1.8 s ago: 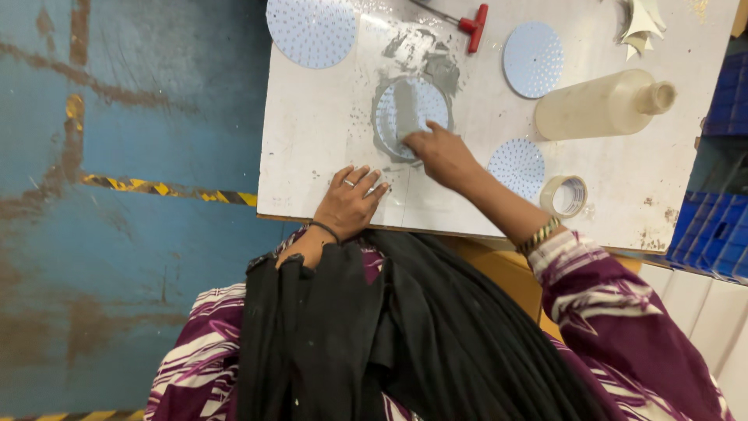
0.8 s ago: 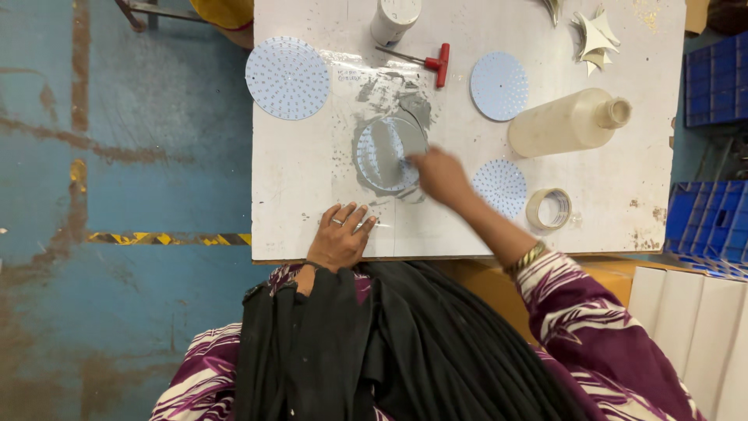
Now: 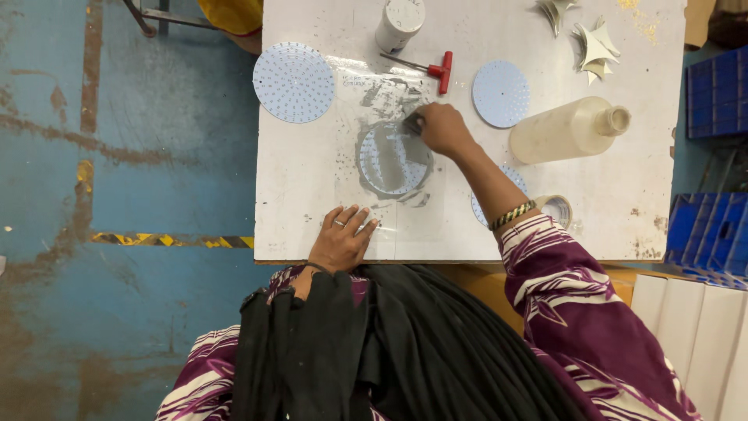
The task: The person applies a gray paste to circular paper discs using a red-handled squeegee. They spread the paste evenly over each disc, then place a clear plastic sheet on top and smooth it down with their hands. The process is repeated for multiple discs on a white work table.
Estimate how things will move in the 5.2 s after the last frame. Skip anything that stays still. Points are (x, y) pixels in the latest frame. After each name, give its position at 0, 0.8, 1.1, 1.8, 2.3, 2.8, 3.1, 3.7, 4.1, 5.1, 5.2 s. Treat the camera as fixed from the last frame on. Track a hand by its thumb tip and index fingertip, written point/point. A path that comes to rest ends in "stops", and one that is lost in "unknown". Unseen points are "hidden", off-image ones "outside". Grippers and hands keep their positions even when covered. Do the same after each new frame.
dark flat scraper blade: (413, 123) (404, 150) (380, 145) (408, 142) (404, 190) (423, 151) (415, 136) (420, 165) (412, 153) (398, 141) (397, 139)
right hand: (423, 120)/(414, 117) (420, 159)/(399, 151) (395, 147)/(378, 144) (423, 149)/(410, 146) (412, 201)/(399, 186) (427, 147)/(412, 132) (420, 145)/(401, 142) (438, 167)/(414, 166) (422, 158)/(406, 145) (400, 129)/(381, 136) (410, 131)/(391, 138)

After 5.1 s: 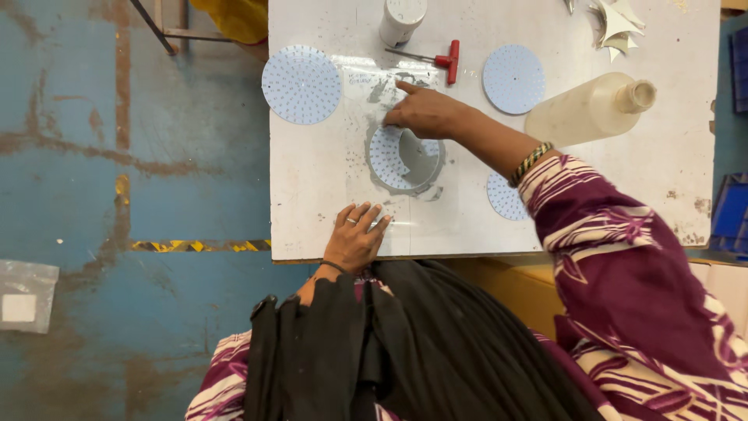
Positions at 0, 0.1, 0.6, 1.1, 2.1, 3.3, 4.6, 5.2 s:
dark flat scraper blade: (409, 128) (407, 127) (403, 130) (400, 133) (400, 157) (403, 62) stops
clear plastic stencil sheet: (401, 149) (401, 149) (401, 149) (401, 149) (401, 149) (399, 121) (388, 122) (427, 121)
pale blue patterned disc: (512, 193) (512, 193) (512, 193) (512, 193) (512, 193) (512, 193) (512, 193) (521, 181)
left hand: (379, 230)/(387, 216) (378, 231)/(387, 216) (377, 231)/(386, 216) (377, 229)/(386, 215) (375, 229)/(383, 215) (389, 187)/(394, 177) (411, 204)/(409, 208) (409, 182)/(414, 167)
right hand: (413, 118)/(395, 127) (424, 119)/(405, 128) (446, 134)/(427, 120) (426, 135)/(400, 137) (428, 160)/(402, 161) (509, 124)/(507, 119) (342, 193)/(348, 165) (489, 189)/(492, 181)

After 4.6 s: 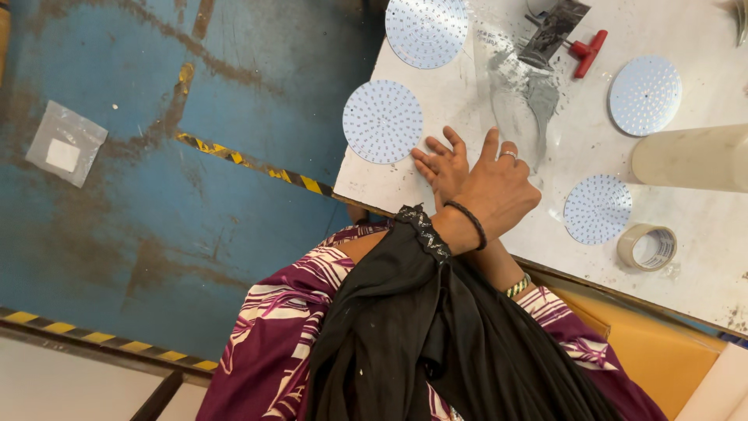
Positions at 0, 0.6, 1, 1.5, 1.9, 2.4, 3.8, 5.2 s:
clear plastic stencil sheet: (517, 99) (561, 112) (554, 105) (549, 113) (545, 115) (556, 110) (551, 114) (535, 132)
pale blue patterned disc: (598, 209) (612, 209) (569, 205) (726, 217) stops
pale blue patterned disc: (645, 96) (645, 96) (645, 96) (645, 96) (645, 96) (645, 96) (645, 96) (565, 195)
roll of clear tape: (647, 247) (647, 247) (647, 247) (647, 247) (658, 238) (507, 203) (662, 223) (644, 254)
left hand: (510, 193)/(505, 196) (531, 169)/(544, 156) (536, 152)/(541, 140) (533, 160)/(537, 150) (527, 163)/(530, 155) (540, 150)/(540, 141) (530, 160)/(534, 150) (510, 188)/(518, 179)
right hand: (433, 156)/(446, 131) (575, 206)/(581, 200) (508, 213)/(555, 199) (657, 249)/(650, 227) (608, 232)/(648, 225) (479, 218)/(499, 178) (615, 216)/(665, 202) (531, 219)/(553, 197)

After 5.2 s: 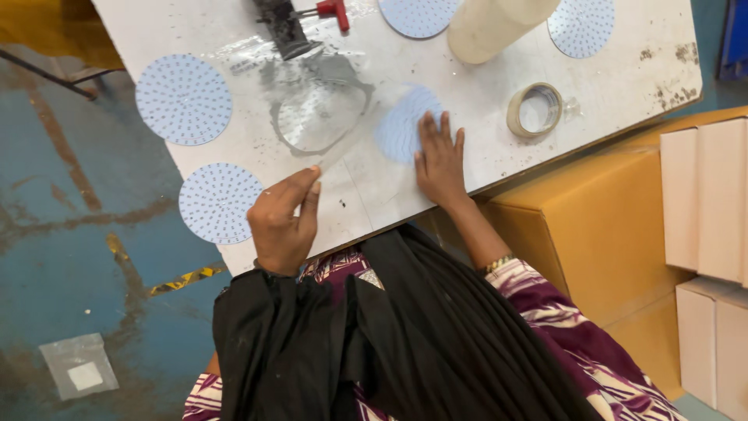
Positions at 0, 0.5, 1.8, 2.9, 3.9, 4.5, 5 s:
clear plastic stencil sheet: (318, 108) (321, 118) (318, 122) (301, 103) (322, 117) stops
pale blue patterned disc: (410, 124) (380, 157) (315, 119) (317, 118) (316, 119) (308, 121) (306, 121)
left hand: (318, 184)/(317, 172) (330, 207)/(334, 193) (333, 217)/(338, 203) (304, 190)/(298, 170) (337, 213)/(338, 200) stops
right hand: (419, 153)/(421, 121) (409, 171)/(415, 140) (378, 147)/(382, 107) (374, 139)/(383, 105) (379, 143)/(379, 112) (380, 140)/(378, 111) (375, 139)/(379, 97)

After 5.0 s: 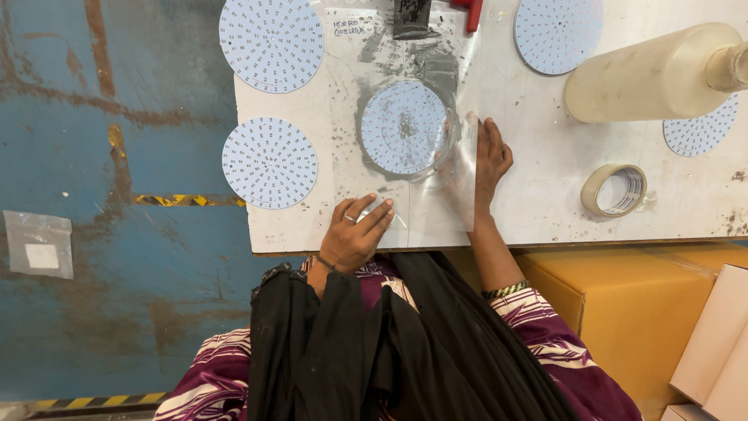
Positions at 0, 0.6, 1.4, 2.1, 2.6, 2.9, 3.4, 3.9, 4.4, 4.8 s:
right hand: (446, 157)/(470, 118) (446, 153)/(472, 116) (442, 151)/(455, 127) (441, 152)/(466, 123) (445, 149)/(469, 115) (450, 151)/(471, 120) (453, 154)/(472, 121) (445, 161)/(453, 147) stops

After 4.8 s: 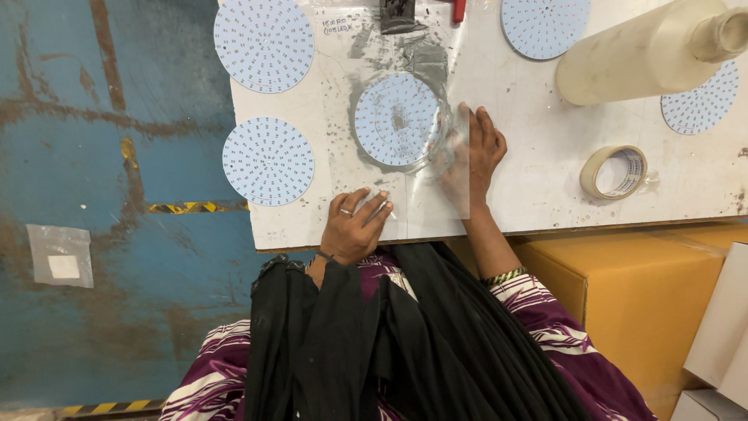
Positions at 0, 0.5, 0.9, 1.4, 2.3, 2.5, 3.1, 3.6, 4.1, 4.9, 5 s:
dark flat scraper blade: (397, 15) (397, 15) (397, 15) (397, 15) (397, 15) outside (379, 22) (383, 74) (333, 138) (347, 142) (363, 165)
left hand: (379, 218)/(388, 204) (383, 217)/(389, 204) (383, 216)/(389, 203) (382, 214)/(389, 200) (387, 213)/(394, 197) (390, 210)/(396, 193) stops
right hand: (438, 148)/(448, 133) (440, 145)/(450, 125) (443, 141)/(452, 121) (446, 147)/(450, 122) (455, 29)/outside outside (445, 7)/(415, 5) (447, 46)/(435, 42) (395, 112)/(381, 109) (425, 107)/(397, 107) (427, 137)/(407, 134)

